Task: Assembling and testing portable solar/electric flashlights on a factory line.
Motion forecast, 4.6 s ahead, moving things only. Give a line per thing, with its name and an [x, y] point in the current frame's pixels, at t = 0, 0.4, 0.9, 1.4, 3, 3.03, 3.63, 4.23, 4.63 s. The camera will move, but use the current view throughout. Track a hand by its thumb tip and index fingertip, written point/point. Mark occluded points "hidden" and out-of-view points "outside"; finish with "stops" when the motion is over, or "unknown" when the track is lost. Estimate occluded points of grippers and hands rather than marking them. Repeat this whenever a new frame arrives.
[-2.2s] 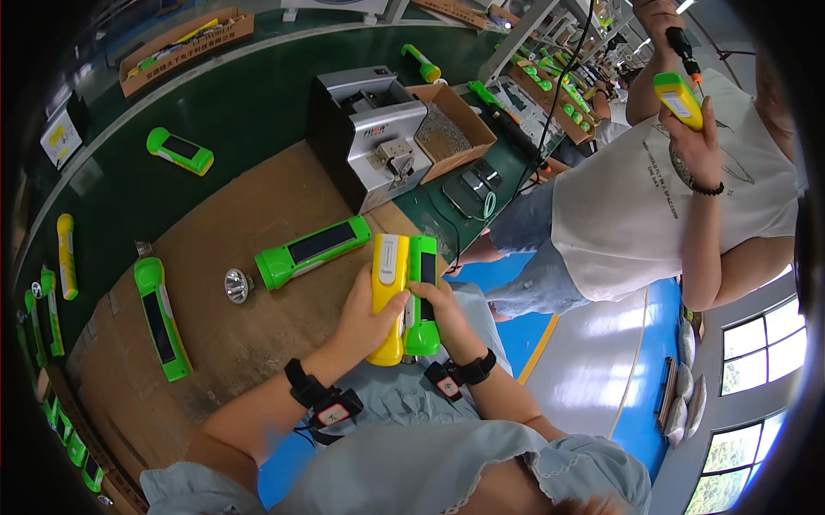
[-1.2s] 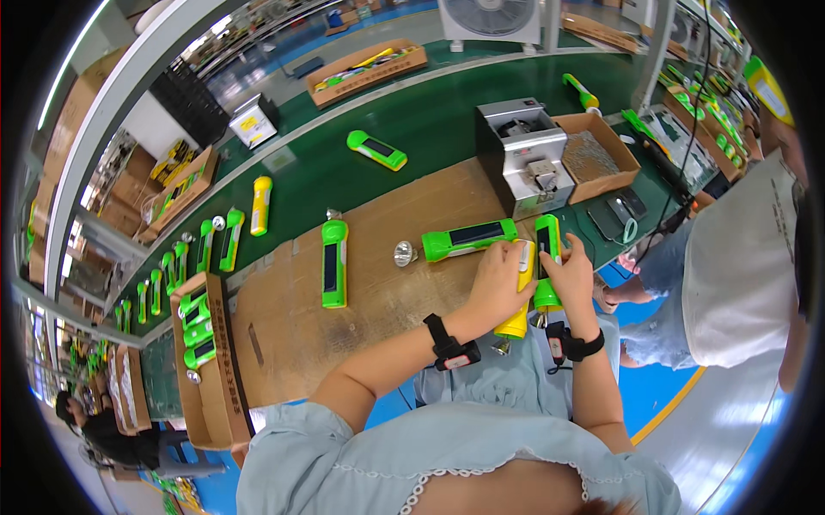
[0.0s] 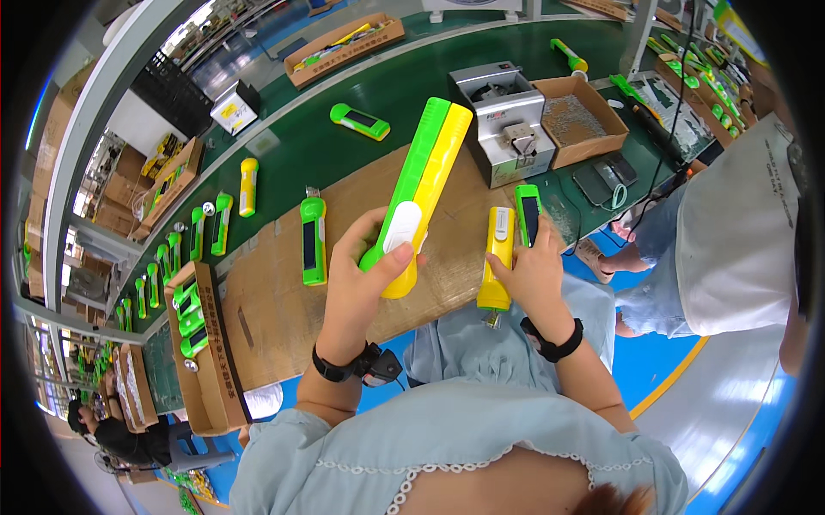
green solar flashlight: [416, 196] [497, 151] [509, 199] [528, 247] [412, 232] stops
left hand: [412, 244]/[407, 215] [458, 203]/[432, 147] [443, 201]/[429, 186] [476, 231]/[456, 225] [422, 220]/[408, 217] [421, 222]/[408, 219] [411, 218]/[408, 213] [421, 214]/[414, 208] [408, 221]/[402, 216]
right hand: [493, 258]/[521, 253] [490, 236]/[515, 240] [494, 230]/[510, 218] [588, 329]/[625, 230] [561, 301]/[566, 296] [561, 306]/[565, 303] [598, 310]/[597, 315] [611, 305]/[608, 308] [603, 308]/[597, 311]

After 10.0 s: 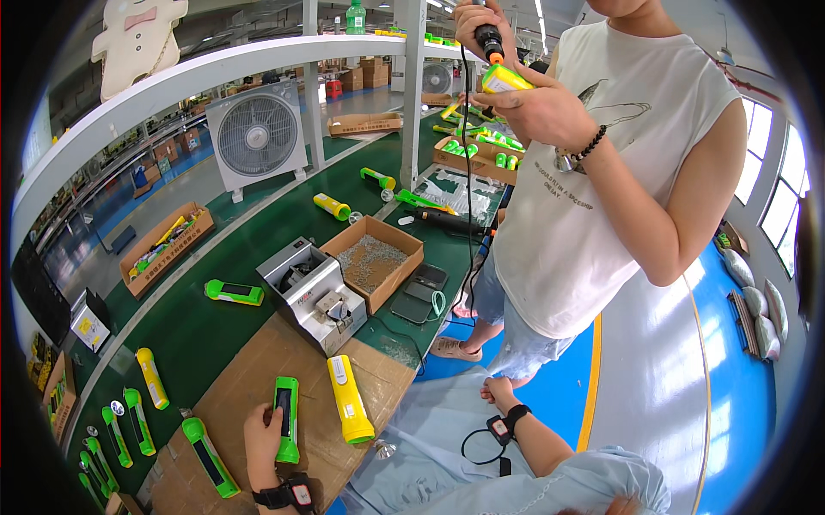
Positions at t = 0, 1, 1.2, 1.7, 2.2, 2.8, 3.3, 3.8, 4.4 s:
left hand: [279, 411]/[272, 407] [278, 411]/[271, 407] [278, 411]/[271, 407] [278, 410]/[271, 406] [279, 412]/[271, 408] [281, 407]/[272, 405] [284, 410]/[277, 409] [253, 411]/[247, 411] [168, 426]/[167, 417]

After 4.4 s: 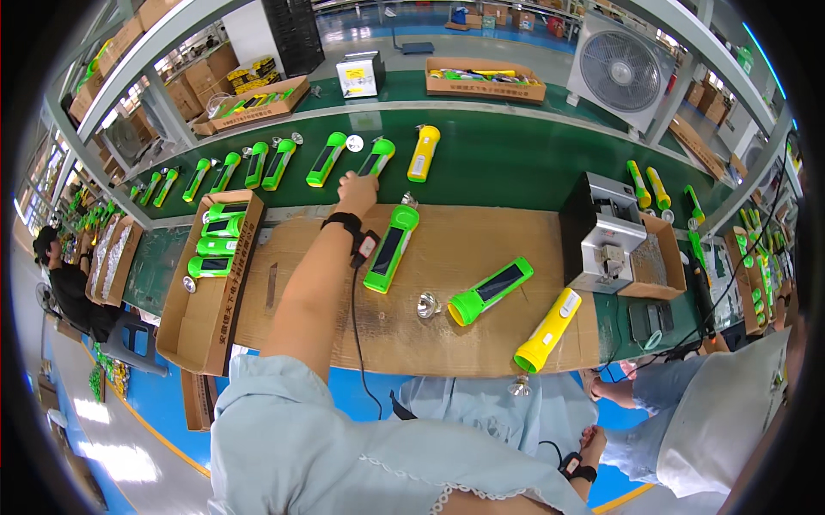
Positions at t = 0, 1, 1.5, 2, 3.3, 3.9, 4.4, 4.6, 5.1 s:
yellow and green flashlight: [423, 153] [422, 143] [402, 185] [387, 204] [361, 200] [348, 215] [359, 221] [371, 227] [365, 260]
green solar flashlight: [374, 162] [405, 174] stops
left hand: [368, 192]/[374, 185] [407, 167]/[404, 150] [392, 200]/[385, 194] [373, 215]/[362, 206] [364, 205]/[382, 190] [330, 219]/[377, 212] [350, 204]/[389, 208] [378, 202]/[379, 211] [378, 254]/[369, 236]
right hand: [596, 425]/[592, 427] [535, 287]/[512, 312] [405, 271]/[379, 283] [520, 358]/[509, 352] [600, 420]/[597, 422] [599, 420]/[596, 423] [599, 422]/[595, 425] [599, 421]/[594, 423] [579, 402]/[577, 403]

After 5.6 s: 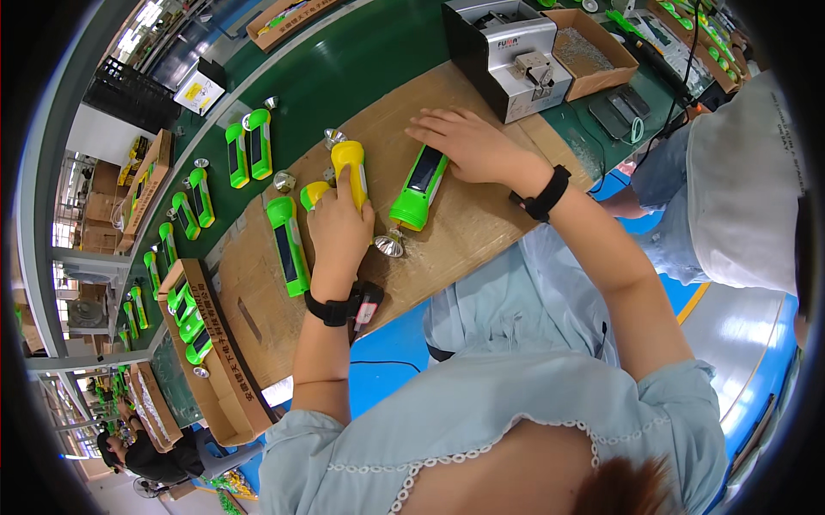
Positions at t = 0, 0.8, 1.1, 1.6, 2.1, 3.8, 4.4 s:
green solar flashlight: [423, 180] [469, 181] [488, 178] [468, 177] [394, 203] [419, 196] [414, 195]
green and yellow solar flashlight: [351, 183] [353, 190] [375, 188] [392, 155] [400, 166] [335, 193] [330, 200]
left hand: [365, 206]/[345, 171] [370, 207]/[336, 168] [388, 206]/[349, 168] [384, 202]/[363, 188] [374, 214]/[368, 209] [341, 181]/[321, 159] [355, 178]/[312, 172]
right hand: [447, 153]/[424, 133] [506, 191]/[510, 151] [518, 194]/[526, 161] [493, 198]/[507, 169] [407, 228]/[411, 192] [434, 179]/[437, 172] [438, 180]/[440, 175]

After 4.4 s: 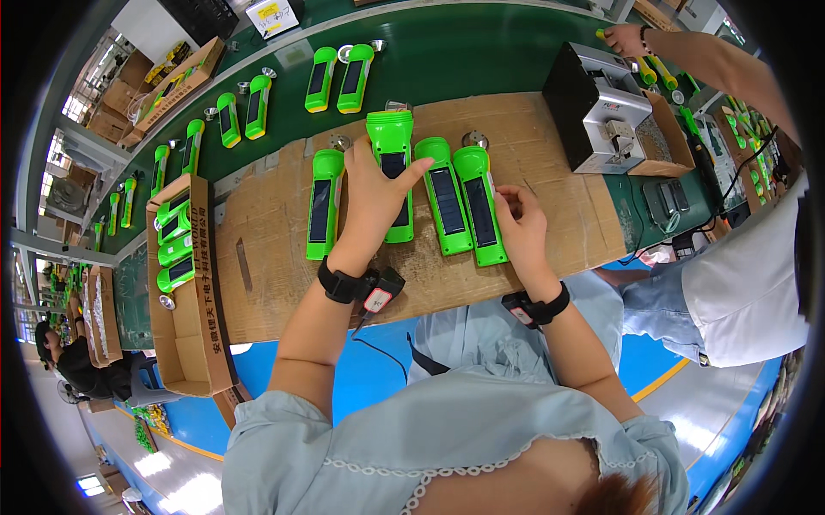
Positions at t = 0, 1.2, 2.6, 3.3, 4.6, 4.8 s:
green and yellow solar flashlight: [393, 174] [377, 205] stops
green solar flashlight: [355, 79] [349, 78] [298, 230] stops
green solar flashlight: [320, 79] [322, 71] [257, 216] [282, 216] stops
left hand: [430, 163]/[384, 138] [356, 100]/[328, 93] [276, 277]/[261, 258] [304, 276]/[293, 260] [320, 276]/[310, 246] [319, 271]/[308, 241]
right hand: [498, 198]/[500, 194] [478, 198]/[486, 194] [607, 396]/[598, 405] [582, 407]/[573, 414] [302, 439]/[313, 440] [323, 459]/[334, 456]

